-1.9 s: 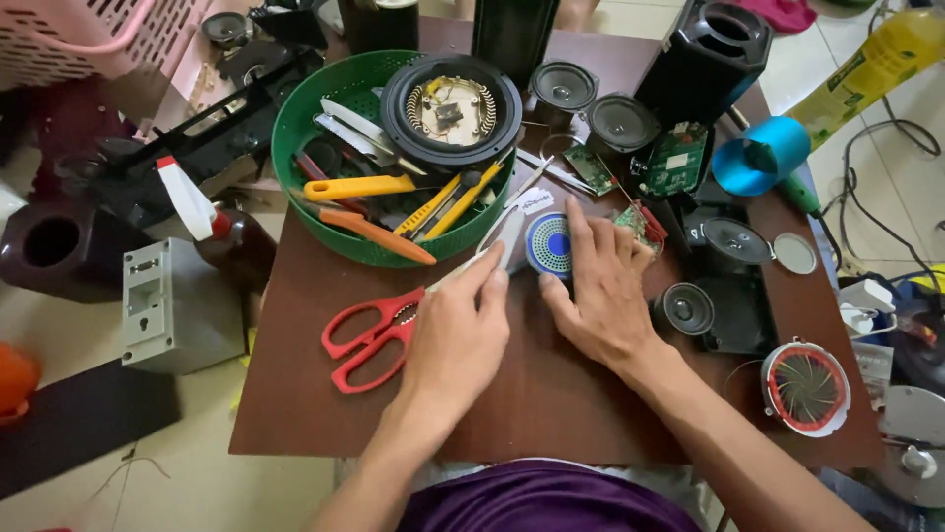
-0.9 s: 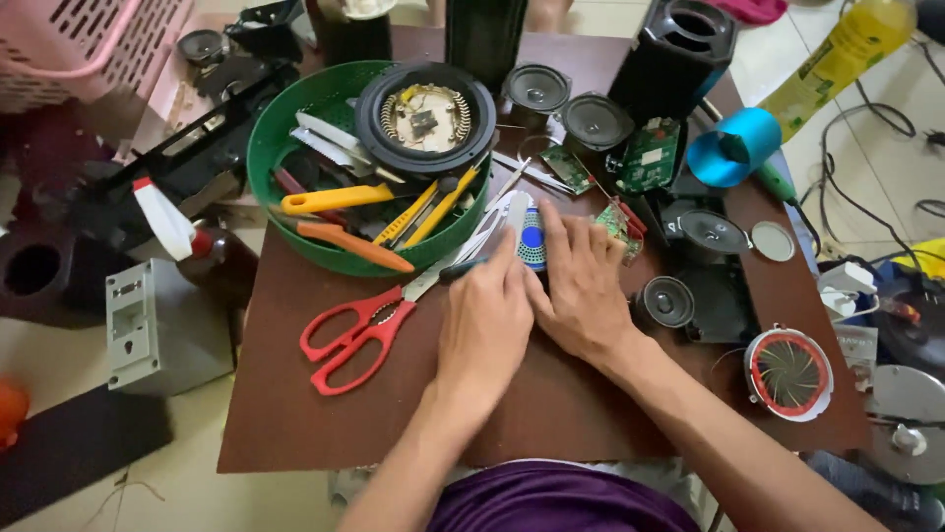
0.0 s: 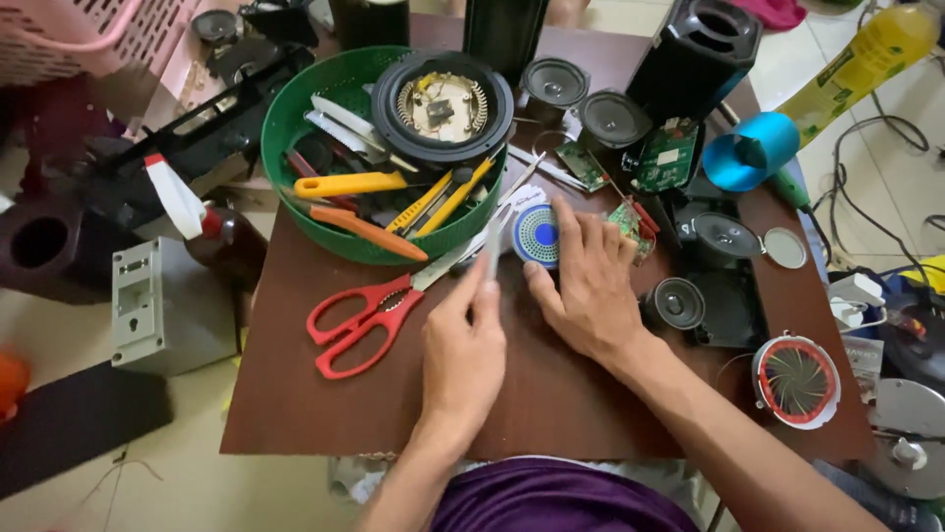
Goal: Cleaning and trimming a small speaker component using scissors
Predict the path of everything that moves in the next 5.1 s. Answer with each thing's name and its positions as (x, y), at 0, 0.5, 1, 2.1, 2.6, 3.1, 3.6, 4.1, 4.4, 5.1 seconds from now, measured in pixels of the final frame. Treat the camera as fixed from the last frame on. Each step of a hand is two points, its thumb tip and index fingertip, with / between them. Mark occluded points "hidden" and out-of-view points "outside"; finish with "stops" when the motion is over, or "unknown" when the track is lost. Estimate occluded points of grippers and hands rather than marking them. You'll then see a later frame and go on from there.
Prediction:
small round blue speaker: (542, 236) (542, 236) (540, 237) (538, 239) (541, 239) (538, 243) (600, 225) (549, 253) (547, 240) (546, 246)
flat white nail file: (493, 254) (509, 232) (508, 253) (506, 228) (508, 243) (491, 263) (500, 253) (515, 235) (503, 236) (510, 251)
left hand: (491, 287)/(492, 260) (510, 271)/(513, 241) (508, 298)/(509, 265) (505, 272)/(508, 238) (508, 292)/(512, 255) (487, 311)/(487, 275) (493, 290)/(496, 257) (504, 278)/(511, 243) (493, 276)/(499, 240) (502, 292)/(507, 263)
right hand: (526, 265)/(557, 193) (527, 266)/(557, 192) (524, 268)/(551, 190) (531, 272)/(547, 194) (529, 273)/(551, 192) (515, 272)/(564, 190) (562, 239)/(622, 174) (510, 279)/(550, 200) (527, 263)/(557, 195) (524, 273)/(553, 201)

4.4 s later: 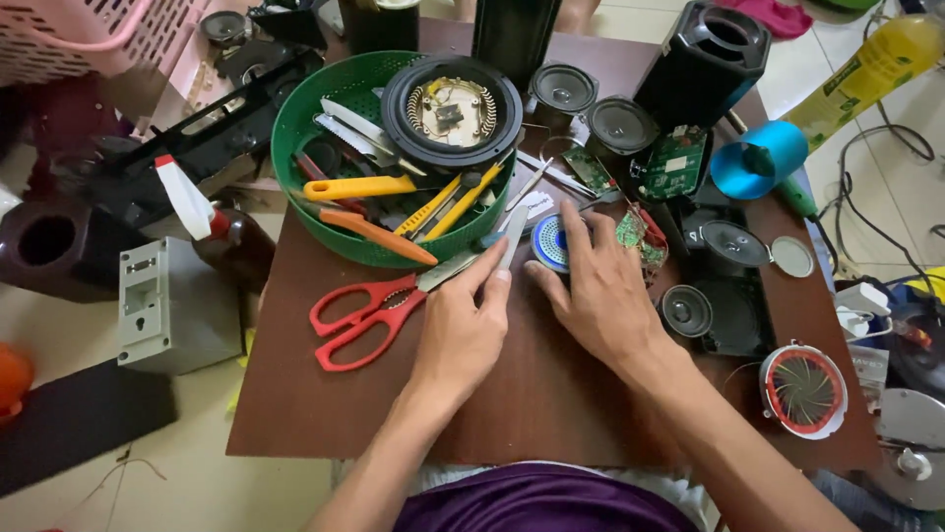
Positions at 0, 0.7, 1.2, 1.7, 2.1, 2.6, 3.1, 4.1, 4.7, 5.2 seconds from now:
flat white nail file: (512, 238) (518, 253) (523, 228) (515, 259) (502, 301) (532, 228) (548, 305) (518, 232) (515, 236) (526, 260)
left hand: (502, 277)/(508, 241) (510, 293)/(515, 264) (516, 256)/(521, 234) (506, 300)/(512, 272) (483, 342)/(490, 311) (516, 265)/(524, 241) (536, 354)/(544, 313) (519, 264)/(518, 239) (513, 268)/(516, 244) (522, 314)/(528, 272)
right hand: (535, 265)/(566, 198) (531, 275)/(562, 204) (534, 288)/(549, 210) (535, 290)/(540, 213) (535, 292)/(546, 219) (537, 295)/(575, 184) (518, 281)/(552, 207) (535, 282)/(556, 205) (530, 286)/(547, 211) (541, 274)/(559, 205)

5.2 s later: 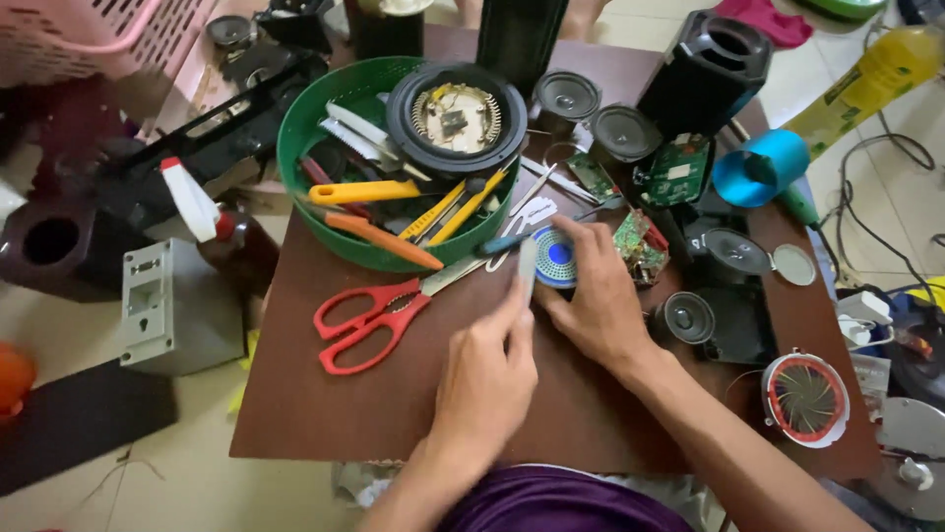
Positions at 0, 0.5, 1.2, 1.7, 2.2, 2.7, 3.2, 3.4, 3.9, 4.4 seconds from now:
small round blue speaker: (555, 256) (565, 254) (605, 254) (591, 268) (584, 267) (576, 270) (576, 269) (578, 268) (568, 253) (576, 257)
flat white nail file: (526, 272) (519, 295) (488, 332) stops
small teal-handled brush: (508, 242) (508, 242) (578, 222) (572, 261) (592, 282) (607, 292) (590, 290) (588, 290) (573, 244) (529, 262)
left hand: (522, 323)/(528, 282) (497, 352)/(507, 304) (543, 239)/(545, 231) (549, 286)/(565, 240) (542, 351)/(563, 294) (548, 358)/(574, 309) (536, 357)/(561, 306) (541, 359)/(564, 311) (526, 300)/(552, 258) (494, 312)/(512, 273)
right hand: (540, 283)/(557, 216) (540, 280)/(582, 210) (565, 273)/(638, 207) (557, 284)/(613, 226) (563, 286)/(609, 235) (573, 290)/(603, 247) (565, 288)/(608, 248) (564, 288)/(617, 241) (555, 276)/(613, 208) (541, 291)/(604, 227)

